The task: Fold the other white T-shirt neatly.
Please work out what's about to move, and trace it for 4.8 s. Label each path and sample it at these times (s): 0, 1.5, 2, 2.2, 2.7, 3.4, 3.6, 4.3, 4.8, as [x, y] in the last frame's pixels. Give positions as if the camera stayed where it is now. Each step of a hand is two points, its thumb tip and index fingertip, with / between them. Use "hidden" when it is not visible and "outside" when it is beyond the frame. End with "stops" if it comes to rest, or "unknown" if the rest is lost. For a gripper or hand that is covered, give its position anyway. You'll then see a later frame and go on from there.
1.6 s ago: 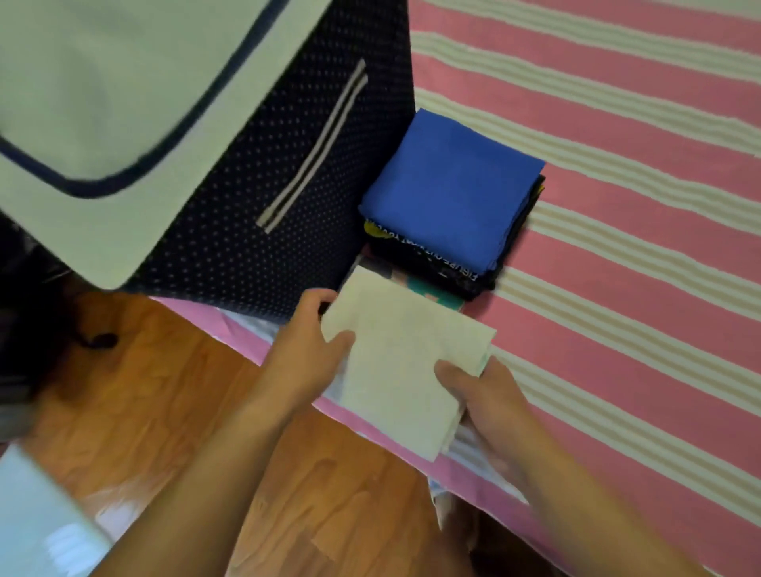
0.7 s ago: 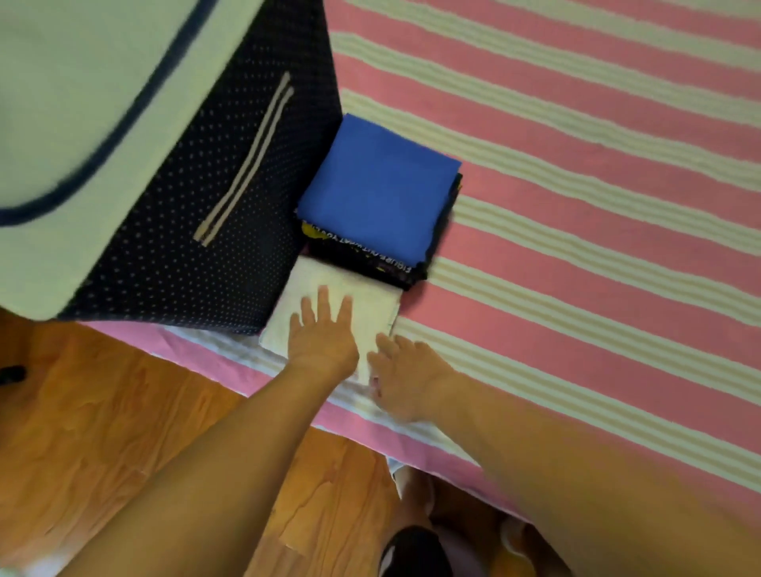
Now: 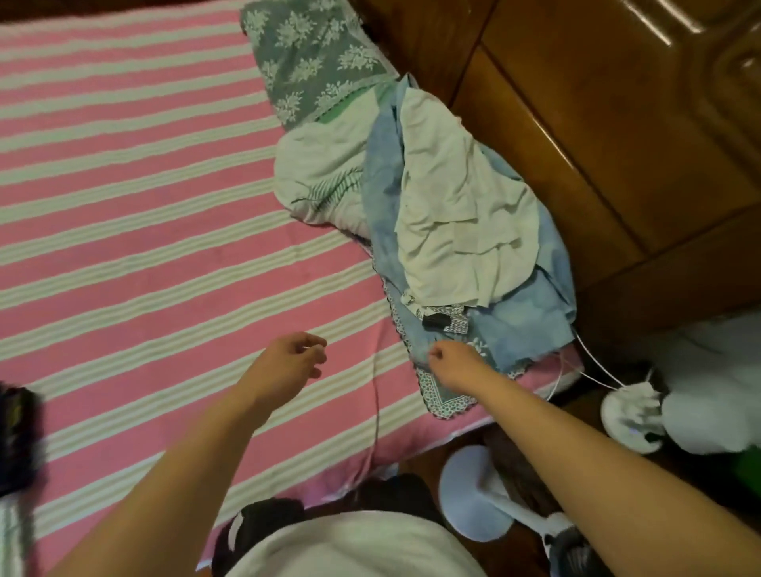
white T-shirt with dark lettering: [458, 214] [210, 375] outside outside [52, 410] [117, 413] [137, 440] [12, 547] [39, 505]
left hand: [313, 348]/[324, 347] [205, 389]/[115, 306] unknown
right hand: [431, 358]/[429, 367] [195, 230]/[119, 163] outside unknown

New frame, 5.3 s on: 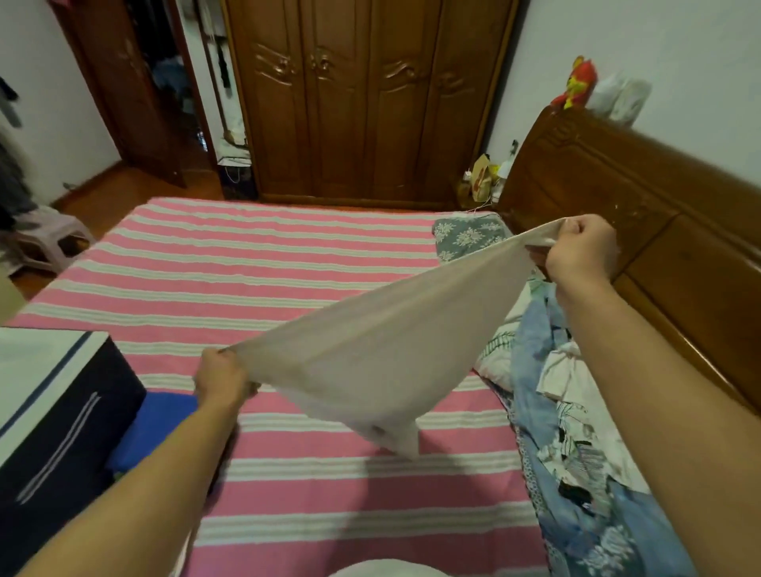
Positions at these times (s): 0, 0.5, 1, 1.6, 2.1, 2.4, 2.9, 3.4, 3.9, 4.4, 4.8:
white T-shirt with dark lettering: [386, 351] [363, 409] [370, 486] [366, 497] [363, 506] [362, 383] [363, 194] [353, 408] [352, 424] stops
left hand: [230, 367]/[237, 369] [189, 422]/[185, 420] outside/[201, 570] outside outside [204, 350]/[210, 343] [135, 145]/[146, 141] [228, 505]/[235, 502] [251, 549]/[258, 559] [249, 524]/[253, 519] [241, 544]/[242, 549]
right hand: [575, 220]/[556, 224] [571, 393]/[574, 393] [554, 555]/[532, 538] outside outside [514, 359]/[505, 352] [558, 192]/[554, 188] [480, 478]/[473, 472] [442, 530]/[440, 533] [443, 493]/[444, 490] [446, 512]/[447, 512]

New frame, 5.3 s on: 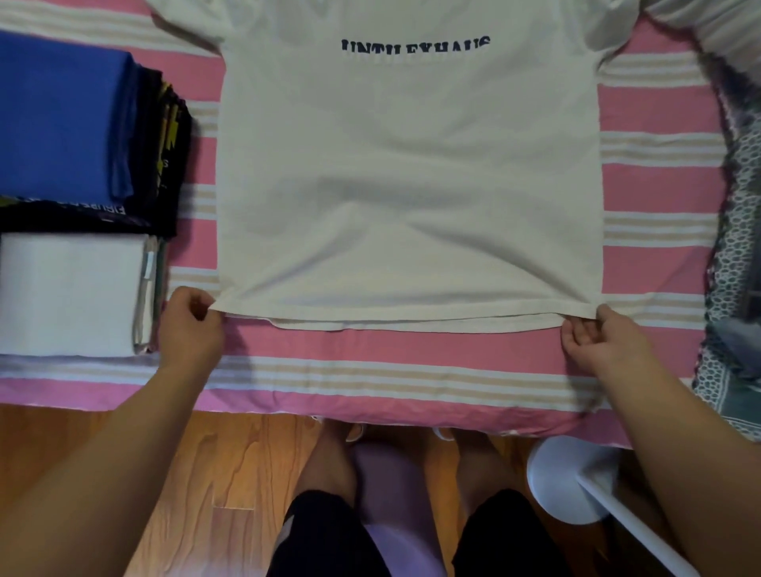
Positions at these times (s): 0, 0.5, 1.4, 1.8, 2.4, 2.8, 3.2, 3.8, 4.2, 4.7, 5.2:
white T-shirt with dark lettering: [410, 137] [411, 142] [408, 221] [436, 191] [462, 155] [465, 155] [454, 157] [454, 161] [453, 166] [465, 161] [481, 155]
left hand: [216, 306]/[213, 302] [210, 302]/[210, 306] [309, 238]/[305, 223] [520, 86]/[526, 36] [541, 73]/[549, 31] [542, 72]/[547, 27] [531, 84]/[537, 18] [546, 68]/[548, 37] [552, 91]/[560, 35] [579, 64]/[603, 32] [596, 108]/[614, 59]
right hand: [596, 304]/[588, 302] [582, 307]/[597, 309] [635, 259]/[639, 252] [618, 60]/[612, 98] [672, 90]/[684, 112] [608, 42]/[582, 64] [573, 64]/[572, 48] [720, 44]/[718, 82] [642, 171]/[649, 183] [648, 126]/[663, 147] [691, 116]/[693, 114]

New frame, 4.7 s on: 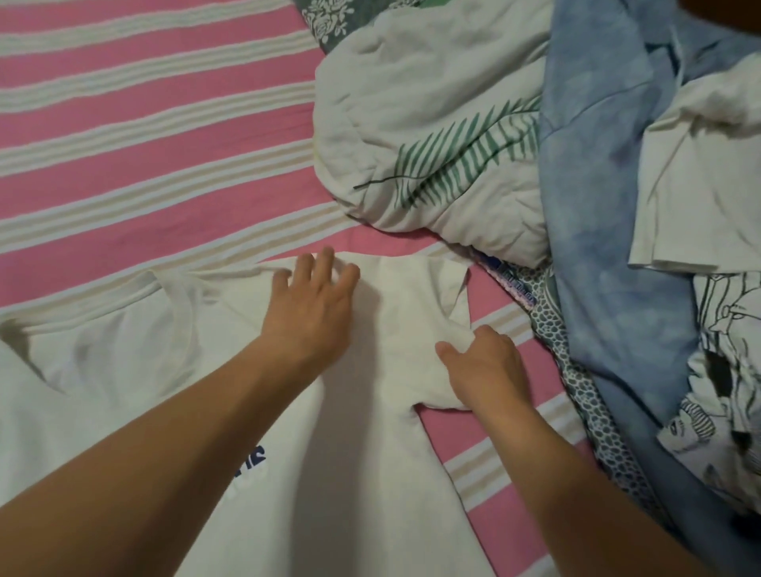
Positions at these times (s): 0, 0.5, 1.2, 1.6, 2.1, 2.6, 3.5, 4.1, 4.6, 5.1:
white T-shirt with dark lettering: [238, 512] [255, 495] outside outside outside outside outside outside outside outside
left hand: [334, 309]/[341, 267] [378, 339]/[369, 283] [158, 371]/[219, 375] [232, 442]/[204, 397] [62, 451]/[18, 337] outside outside outside outside outside
right hand: [440, 337]/[470, 341] [474, 305]/[474, 304] [252, 401]/[231, 332] outside/[504, 576] outside outside outside outside [165, 368]/[126, 328] [125, 330]/[111, 308]

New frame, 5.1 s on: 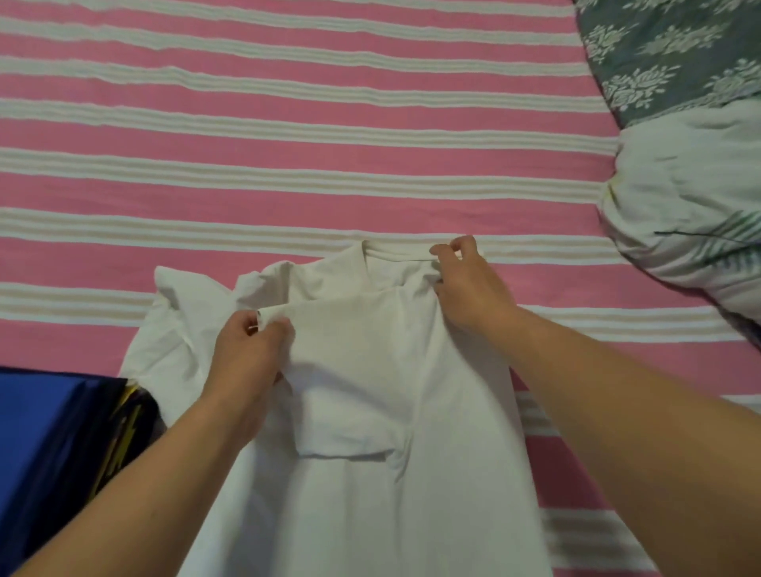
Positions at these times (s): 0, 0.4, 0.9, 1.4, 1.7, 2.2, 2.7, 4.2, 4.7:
white T-shirt with dark lettering: [375, 464] [370, 475] [354, 495] [377, 468] [390, 462] [391, 447] [393, 442] [364, 507] [353, 518]
left hand: [289, 326]/[285, 319] [295, 330]/[293, 353] [293, 355]/[300, 352] [420, 288]/[422, 267] [427, 279]/[417, 273] [402, 272]/[400, 283] [398, 283]/[394, 277] [450, 447]/[428, 417] [398, 461]/[390, 459]
right hand: [445, 276]/[438, 257] [441, 305]/[453, 273] [330, 458]/[321, 440] [490, 401]/[506, 407] [504, 421]/[510, 425] [472, 266]/[464, 263] [493, 254]/[481, 271] [478, 433]/[492, 388] [474, 338]/[469, 305]

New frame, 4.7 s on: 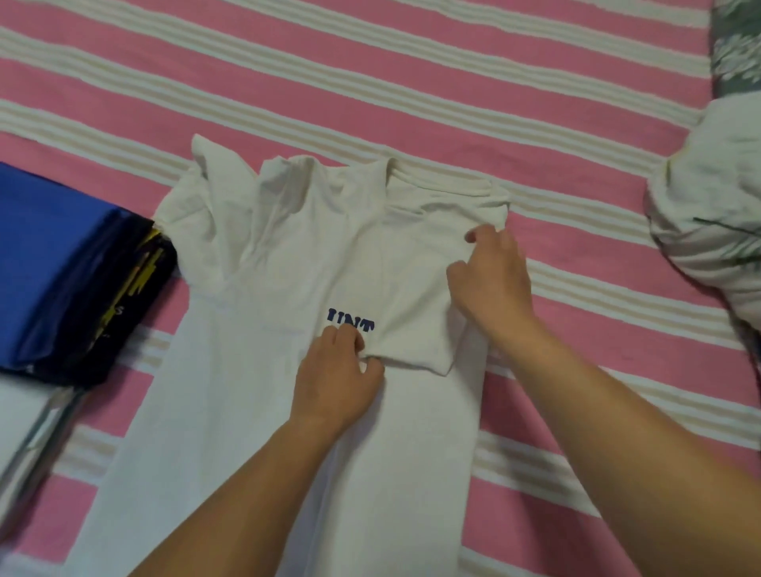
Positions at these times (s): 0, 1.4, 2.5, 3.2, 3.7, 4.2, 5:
white T-shirt with dark lettering: [315, 387] [313, 382] [341, 393] [338, 429] [335, 429] [333, 439] [331, 468]
left hand: [366, 357]/[360, 354] [247, 270]/[249, 240] [396, 410]/[392, 395] [404, 414]/[391, 399] [399, 459]/[388, 435] [188, 544]/[159, 508] outside
right hand: [465, 271]/[471, 241] [370, 271]/[376, 225] [441, 289]/[433, 302] [456, 316]/[451, 311] [455, 328]/[473, 328] [425, 355]/[429, 353] [529, 210]/[522, 216]

